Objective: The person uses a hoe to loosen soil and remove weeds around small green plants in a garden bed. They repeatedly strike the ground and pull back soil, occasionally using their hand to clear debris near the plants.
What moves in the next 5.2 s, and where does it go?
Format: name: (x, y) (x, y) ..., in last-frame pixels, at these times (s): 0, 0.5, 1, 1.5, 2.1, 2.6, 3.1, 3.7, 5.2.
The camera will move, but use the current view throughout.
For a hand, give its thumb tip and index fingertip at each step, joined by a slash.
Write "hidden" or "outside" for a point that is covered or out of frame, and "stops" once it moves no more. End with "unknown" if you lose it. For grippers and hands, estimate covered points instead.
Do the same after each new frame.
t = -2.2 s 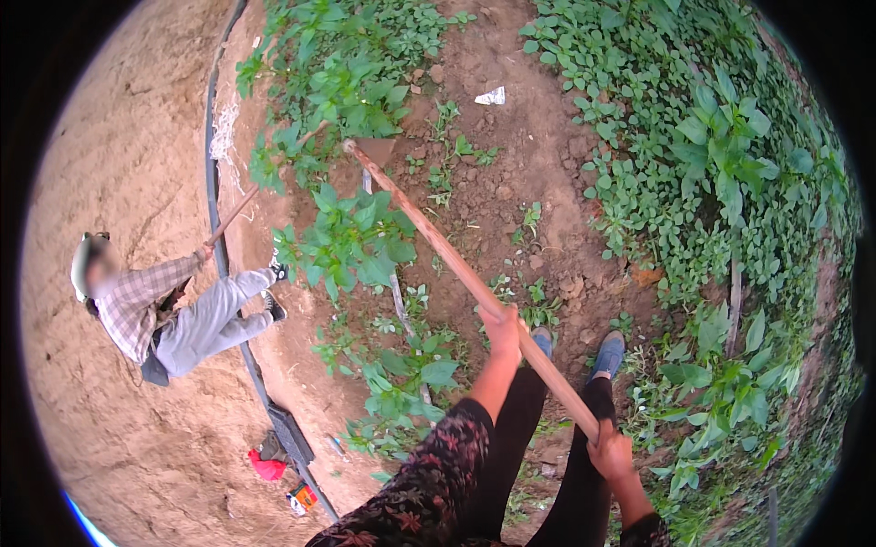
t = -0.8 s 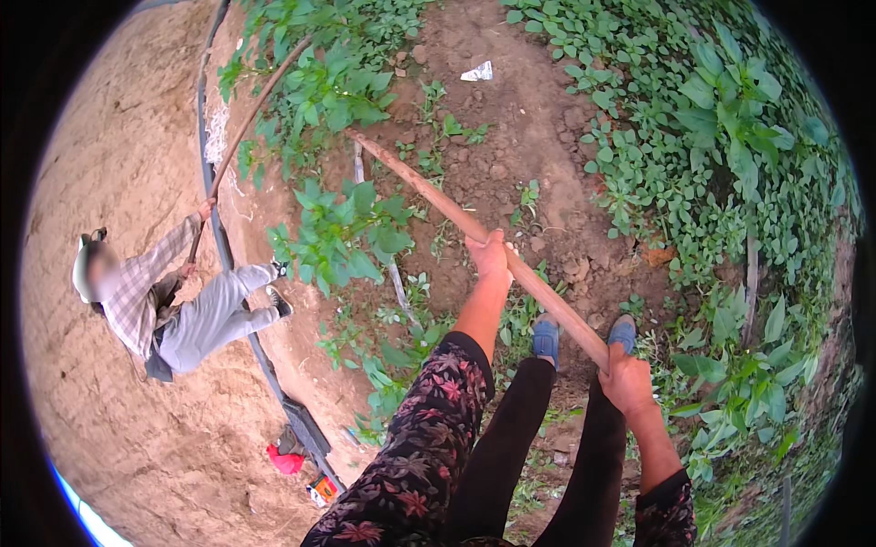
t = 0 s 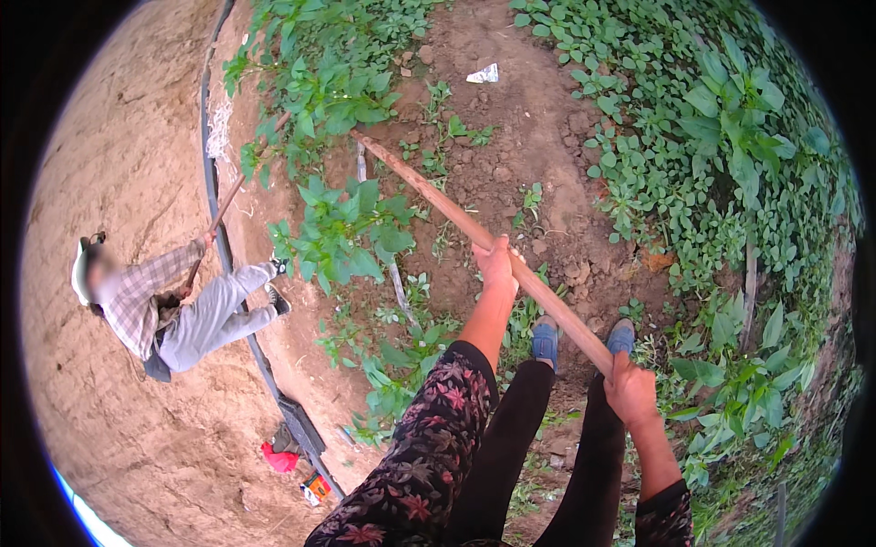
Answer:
wooden-handled hoe: (469, 227) (489, 214) (471, 234) (484, 299) (601, 238) (598, 305) (571, 401) (634, 311) (589, 460)
left hand: (507, 237)/(487, 234) (519, 214)/(499, 216) (515, 254)/(495, 250) (544, 351)/(527, 345) (625, 310)/(606, 292) (605, 338)/(588, 310) (564, 472)/(552, 452) (633, 344)/(619, 328) (561, 512)/(552, 497)
right hand: (611, 378)/(621, 367) (639, 351)/(648, 337) (603, 401)/(615, 388) (605, 491)/(620, 482) (553, 495)/(572, 495) (519, 513)/(537, 510) outside (535, 516)/(551, 512) outside

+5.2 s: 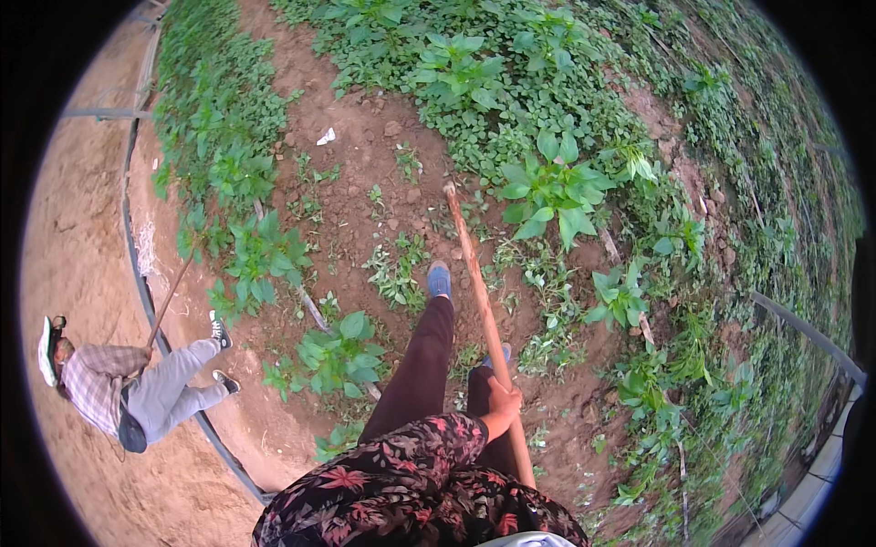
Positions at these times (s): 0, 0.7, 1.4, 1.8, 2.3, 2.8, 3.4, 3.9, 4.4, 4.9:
wooden-handled hoe: (487, 317) (458, 280) (454, 212) (463, 215) (470, 276) (462, 259) (494, 262) (487, 312) (500, 259) (483, 289)
left hand: (508, 383)/(490, 376) (493, 336)/(476, 332) (493, 247)/(479, 244) (484, 244)/(469, 239) (487, 329)/(471, 322) (492, 310)/(476, 306) (507, 308)/(493, 301) (513, 381)/(497, 373) (514, 301)/(500, 294) (507, 357)/(493, 350)
right hand: (518, 512)/(531, 506) (508, 480)/(521, 477) (511, 396)/(521, 390) (504, 395)/(515, 387) (502, 476)/(515, 469) (509, 460)/(525, 453) (506, 456)/(517, 450) (518, 506)/(528, 501) (519, 450)/(529, 445) (505, 497)/(517, 494)

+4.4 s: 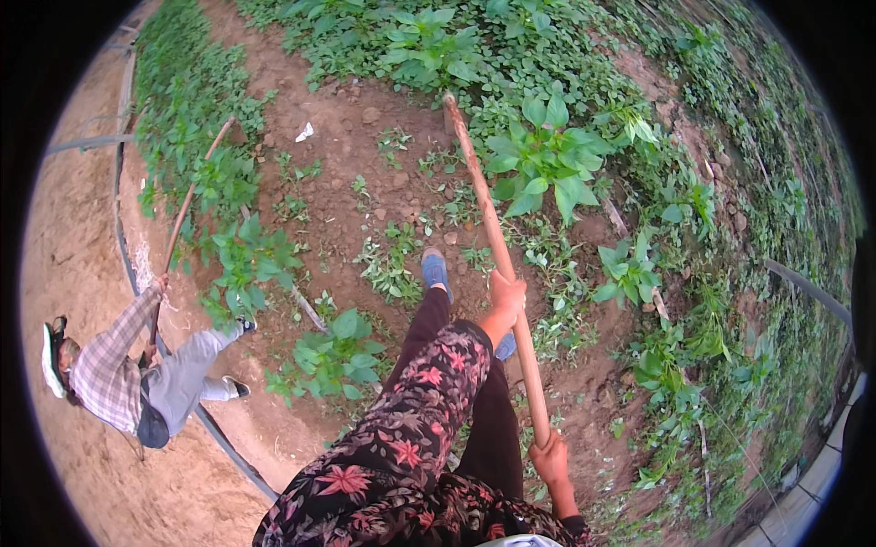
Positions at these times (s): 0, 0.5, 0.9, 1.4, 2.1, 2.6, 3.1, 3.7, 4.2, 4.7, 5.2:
wooden-handled hoe: (497, 242) (482, 276) (487, 218) (480, 264) (508, 224) (501, 226) (486, 244) (479, 327) (487, 272) (495, 315) (501, 185)
left hand: (516, 287)/(500, 280) (513, 348)/(498, 341) (503, 263)/(490, 254) (501, 343)/(486, 335) (516, 269)/(503, 261) (512, 279)/(499, 267) (499, 310)/(485, 298) (504, 395)/(488, 386) (511, 311)/(496, 308) (527, 384)/(513, 380) (520, 220)/(505, 220)
right hand: (530, 449)/(541, 443) (517, 499)/(530, 495) (493, 421)/(505, 415) (492, 492)/(505, 487) (496, 425)/(510, 420) (478, 433)/(489, 431) (467, 470)/(481, 465) (505, 533)/(518, 528) (521, 507)/(536, 501) (520, 527)/(533, 523) (512, 411)/(519, 405)

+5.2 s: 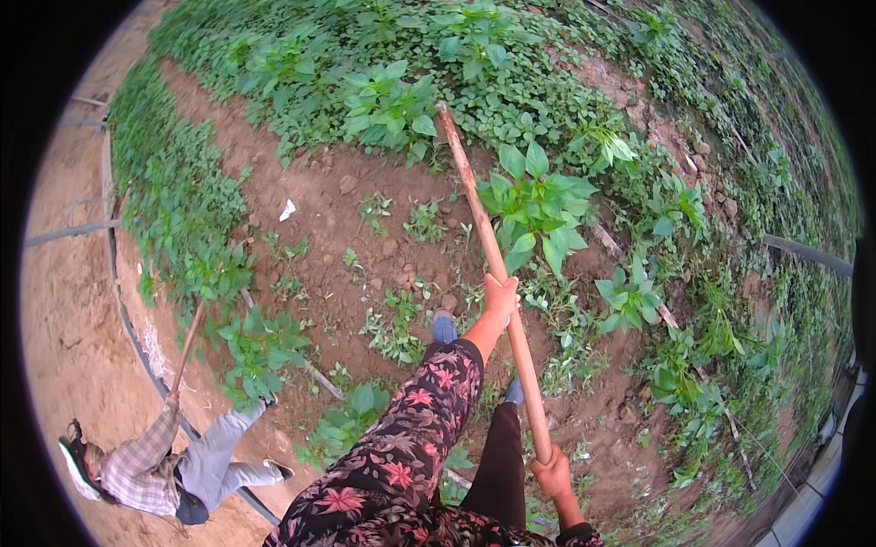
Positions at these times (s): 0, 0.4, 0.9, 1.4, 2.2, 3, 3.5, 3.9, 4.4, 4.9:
wooden-handled hoe: (491, 249) (496, 244) (497, 262) (516, 266) (504, 235) (593, 182) (586, 208) (595, 238) (554, 161) (560, 188)
left hand: (515, 279)/(501, 281) (519, 273)/(506, 274) (524, 295)/(512, 296) (540, 301)/(528, 303) (536, 256)/(522, 261) (601, 183)/(584, 190) (602, 220)/(593, 228) (620, 258)/(605, 264) (563, 162)/(550, 170) (575, 201)/(561, 204)
right hand: (535, 463)/(541, 456) (537, 447)/(545, 439) (539, 467)/(548, 462) (552, 476)/(562, 472) (583, 439)/(591, 433) (742, 322)/(740, 313) (712, 371)/(713, 361) (705, 415)/(708, 406) (659, 318)/(669, 306) (650, 348)/(657, 337)

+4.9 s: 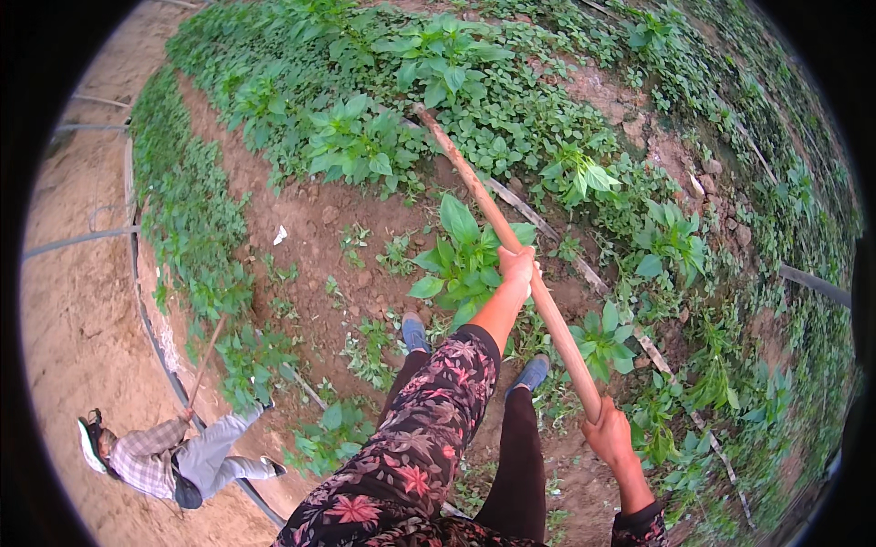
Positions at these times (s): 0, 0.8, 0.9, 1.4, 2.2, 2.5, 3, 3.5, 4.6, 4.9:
wooden-handled hoe: (506, 235) (568, 310) (562, 313) (547, 280) (457, 211) (442, 190) (467, 212) (514, 258) (434, 213) (445, 227)
left hand: (533, 246)/(517, 248) (602, 348)/(585, 344) (595, 357)/(579, 353) (574, 303)/(558, 302) (485, 219)/(472, 225) (468, 195)/(454, 200) (493, 225)/(478, 225) (548, 289)/(530, 287) (456, 221)/(441, 221) (472, 244)/(455, 242)
right hand: (590, 421)/(602, 409) (627, 513)/(639, 504) (609, 518)/(621, 511) (602, 470)/(616, 461) (550, 395)/(565, 385) (517, 332)/(529, 321) (542, 359)/(553, 349) (577, 439)/(592, 427) (513, 347)/(519, 337) (521, 375)/(530, 363)

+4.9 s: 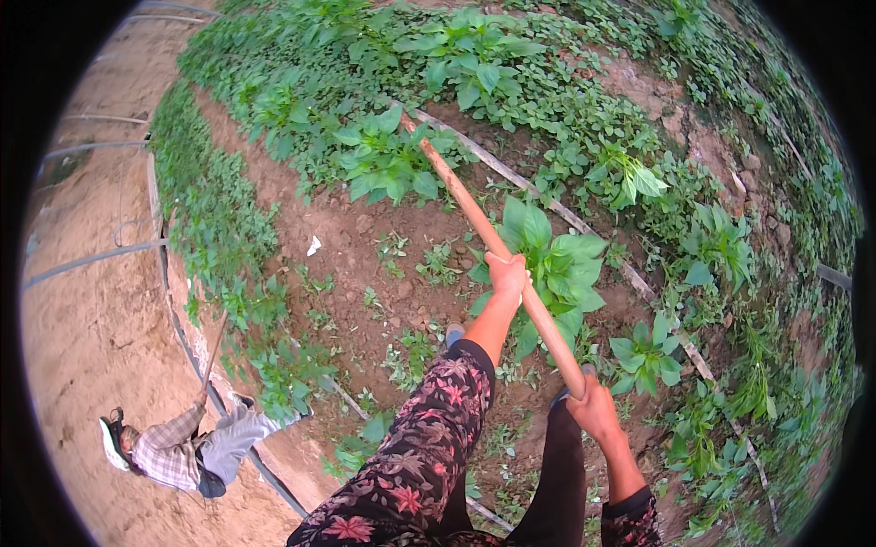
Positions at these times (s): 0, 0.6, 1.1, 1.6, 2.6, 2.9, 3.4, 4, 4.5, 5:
wooden-handled hoe: (493, 241) (524, 283) (534, 320) (526, 326) (507, 334) (508, 357) (373, 315) (336, 294) (349, 265) (348, 262)
left hand: (521, 256)/(502, 255) (557, 311)/(539, 309) (570, 366)/(553, 361) (561, 374)/(543, 373) (528, 354)/(515, 354) (554, 409)/(541, 411) (408, 327)/(401, 332) (371, 300)/(370, 307) (354, 264)/(370, 269) (361, 279)/(375, 278)
right hand: (574, 398)/(583, 385) (592, 457)/(605, 447) (584, 508)/(599, 498) (567, 516)/(583, 509) (555, 532)/(570, 523) outside (511, 511)/(526, 498) (399, 431)/(437, 420) (404, 254)/(410, 256) (432, 228)/(438, 219)

